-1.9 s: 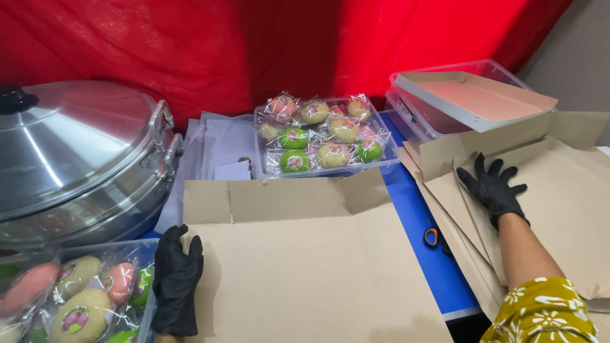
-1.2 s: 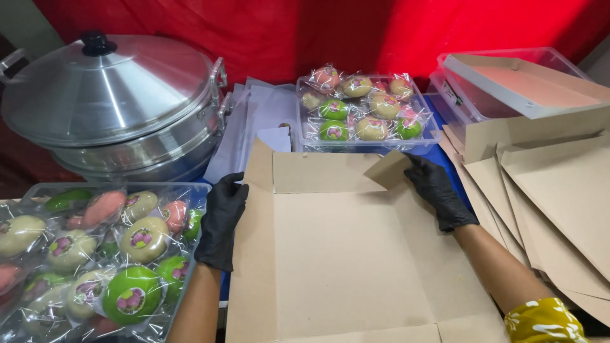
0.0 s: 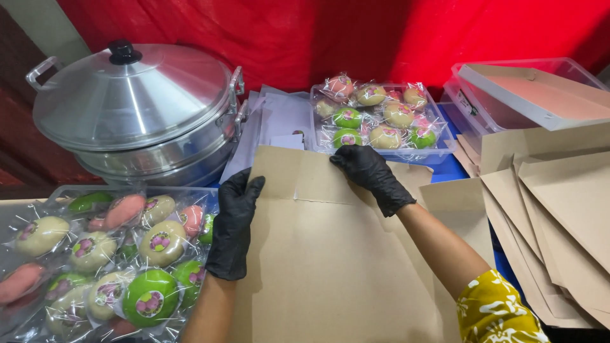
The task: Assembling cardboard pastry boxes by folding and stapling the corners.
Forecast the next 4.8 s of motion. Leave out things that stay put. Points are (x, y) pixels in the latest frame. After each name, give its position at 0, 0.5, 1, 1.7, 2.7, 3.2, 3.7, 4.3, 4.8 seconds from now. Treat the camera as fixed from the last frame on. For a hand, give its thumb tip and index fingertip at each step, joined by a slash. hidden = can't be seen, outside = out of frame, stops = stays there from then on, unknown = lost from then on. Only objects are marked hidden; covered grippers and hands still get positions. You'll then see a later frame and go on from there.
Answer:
brown cardboard pastry box: (343, 272) (344, 272) (346, 272) (357, 287) (351, 286) (354, 285) (360, 286) (359, 283) (359, 279)
left hand: (268, 176)/(258, 168) (262, 169)/(258, 162) (265, 172)/(257, 161) (313, 192)/(316, 184) (299, 178)/(294, 177) (301, 179)/(297, 178) (288, 182)/(290, 181) (307, 179)/(301, 178) (311, 180)/(311, 176)
right hand: (334, 158)/(337, 156) (332, 164)/(334, 160) (340, 168)/(339, 164) (322, 189)/(319, 186) (314, 183)/(318, 179) (312, 181)/(315, 177) (318, 185)/(319, 181) stops

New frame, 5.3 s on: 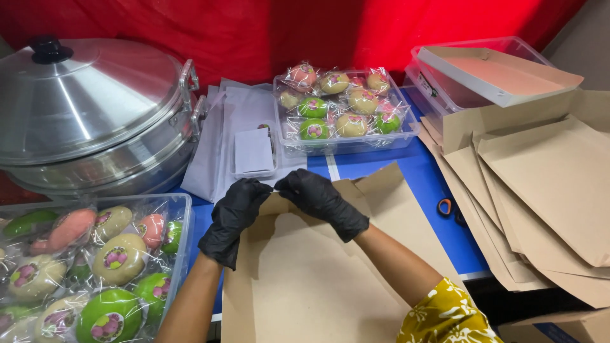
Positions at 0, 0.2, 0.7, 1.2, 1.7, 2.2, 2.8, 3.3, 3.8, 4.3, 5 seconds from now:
brown cardboard pastry box: (329, 281) (318, 272) (320, 281) (328, 277) (337, 279) (347, 282) (346, 283) (345, 281) stops
small metal stapler: hidden hidden (393, 183) (416, 166) (452, 139) (319, 161) (296, 167) (301, 166) (299, 168) (298, 166) (294, 171)
left hand: (269, 191)/(269, 186) (254, 193)/(256, 191) (251, 191)/(252, 188) (265, 185)/(265, 185) (275, 187)/(278, 186) (292, 181)/(292, 180) (291, 180)/(293, 180) (291, 180)/(292, 180) (289, 180)/(292, 181) (290, 180)/(292, 180) (288, 182)/(287, 177)
right hand: (278, 189)/(282, 181) (350, 120)/(352, 111) (389, 189)/(398, 193) (410, 191)/(416, 194) (447, 150)/(434, 135) (320, 169)/(318, 150) (302, 155)/(295, 163) (312, 152)/(299, 159) (307, 158)/(298, 160) (304, 159)/(297, 158) (297, 173)/(292, 163)

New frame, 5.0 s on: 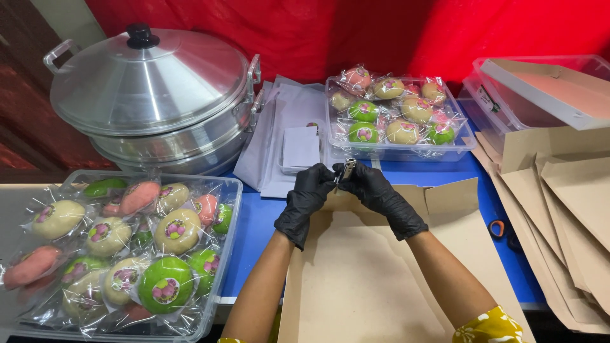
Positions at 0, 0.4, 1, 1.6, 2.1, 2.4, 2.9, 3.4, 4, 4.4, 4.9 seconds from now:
brown cardboard pastry box: (381, 286) (381, 284) (382, 285) (380, 285) (380, 285) (381, 286) (381, 282) (379, 287) (378, 298) (376, 290) (371, 286)
small metal stapler: (346, 171) (347, 168) (350, 170) (349, 174) (453, 135) (510, 150) (472, 176) (414, 185) (405, 185) (422, 183) (422, 176)
left hand: (332, 183)/(331, 177) (332, 181)/(331, 178) (348, 196)/(341, 171) (341, 192)/(339, 176) (332, 187)/(336, 176) (331, 187)/(340, 184) (391, 179)/(388, 170) (398, 190)/(395, 187) (412, 198)/(405, 179) (393, 187)/(396, 177) (393, 180)/(395, 176)
right hand: (344, 174)/(340, 164) (346, 167)/(342, 160) (342, 178)/(345, 171) (345, 186)/(345, 178) (438, 133)/(440, 115) (500, 145)/(492, 141) (457, 190)/(463, 184) (424, 193)/(420, 180) (408, 188)/(407, 179) (418, 185)/(422, 176) (418, 183)/(428, 174)

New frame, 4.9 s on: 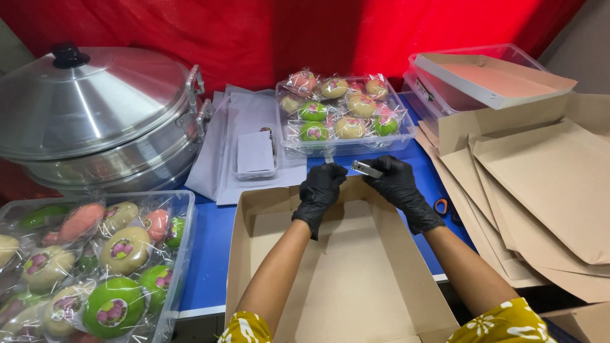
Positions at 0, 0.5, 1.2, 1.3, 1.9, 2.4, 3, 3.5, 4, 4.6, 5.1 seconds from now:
brown cardboard pastry box: (334, 281) (324, 275) (328, 276) (328, 276) (329, 276) (331, 277) (331, 274) (330, 271) (336, 246) (315, 256) (328, 262)
small metal stapler: (367, 170) (403, 156) (361, 158) (357, 163) (350, 162) (350, 162) (350, 164) (360, 156) (437, 167) (431, 201) (438, 199)
left hand: (344, 176)/(346, 172) (335, 175)/(336, 174) (336, 175)/(338, 174) (336, 175)/(338, 174) (337, 177)/(338, 179) (343, 185)/(338, 164) (352, 180)/(345, 167) (341, 189)/(339, 169) (300, 132)/(303, 116) (244, 166)/(242, 151) (248, 181)/(242, 170)
right hand: (365, 176)/(372, 166) (395, 148)/(383, 146) (351, 169)/(352, 154) (347, 173)/(347, 159) (338, 174)/(340, 168) (336, 173)/(341, 170) (339, 173)/(346, 174) (349, 162)/(354, 157) (433, 165)/(416, 161) (422, 204)/(412, 185) (422, 199)/(423, 188)

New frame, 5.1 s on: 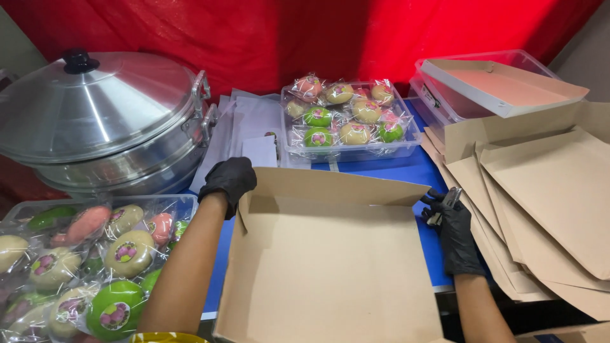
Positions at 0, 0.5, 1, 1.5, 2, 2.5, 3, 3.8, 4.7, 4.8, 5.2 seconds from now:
brown cardboard pastry box: (332, 267) (334, 280) (335, 272) (324, 270) (323, 279) stops
small metal stapler: (444, 206) (422, 210) (420, 210) (409, 206) (395, 206) (382, 210) (388, 215) (377, 205) (392, 224) (389, 219) (388, 220)
left hand: (253, 183)/(247, 173) (317, 182)/(315, 164) (383, 171)/(383, 166) (373, 171)/(371, 165) (385, 209)/(393, 196) (378, 223)/(376, 204) (382, 228)/(381, 206) stops
right hand: (427, 205)/(429, 194) (402, 220)/(410, 209) (398, 219)/(404, 209) (390, 209)/(395, 204) (386, 216)/(391, 207) (384, 217)/(382, 202) (388, 224)/(386, 213) (381, 213)/(381, 207) (392, 230)/(392, 222) stops

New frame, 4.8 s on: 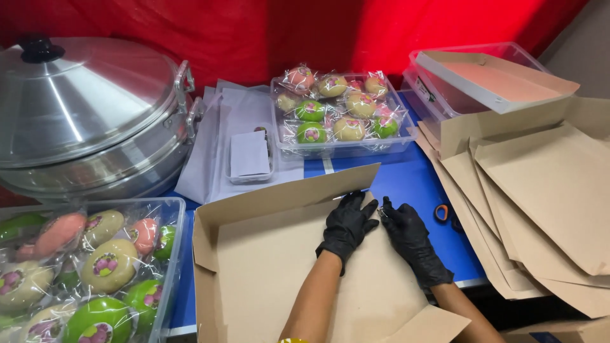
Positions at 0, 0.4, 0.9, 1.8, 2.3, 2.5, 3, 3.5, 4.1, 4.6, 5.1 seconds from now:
brown cardboard pastry box: (320, 278) (319, 276) (320, 276) (324, 272) (320, 270) (320, 269) (322, 278) (346, 297) (354, 286) (377, 274) (362, 278)
small metal stapler: (382, 212) (381, 213) (378, 210) (373, 211) (406, 192) hidden hidden hidden hidden hidden hidden
left hand: (376, 220)/(375, 198) (375, 220)/(373, 200) (378, 223)/(370, 194) (359, 174)/(354, 171) (356, 171)/(353, 161) (355, 169)/(351, 155) (374, 201)/(370, 197) (377, 199)/(375, 185) (354, 176)/(350, 174) (301, 185)/(298, 181) (287, 182)/(281, 180)
right hand: (384, 216)/(383, 211) (383, 220)/(383, 213) (380, 215)/(378, 207) (373, 212)/(375, 188) (405, 196)/(406, 185) (392, 197)/(392, 190) (390, 198)/(393, 190) (382, 198)/(385, 188) (361, 187)/(363, 177) (308, 185)/(305, 177) (306, 190)/(301, 179)

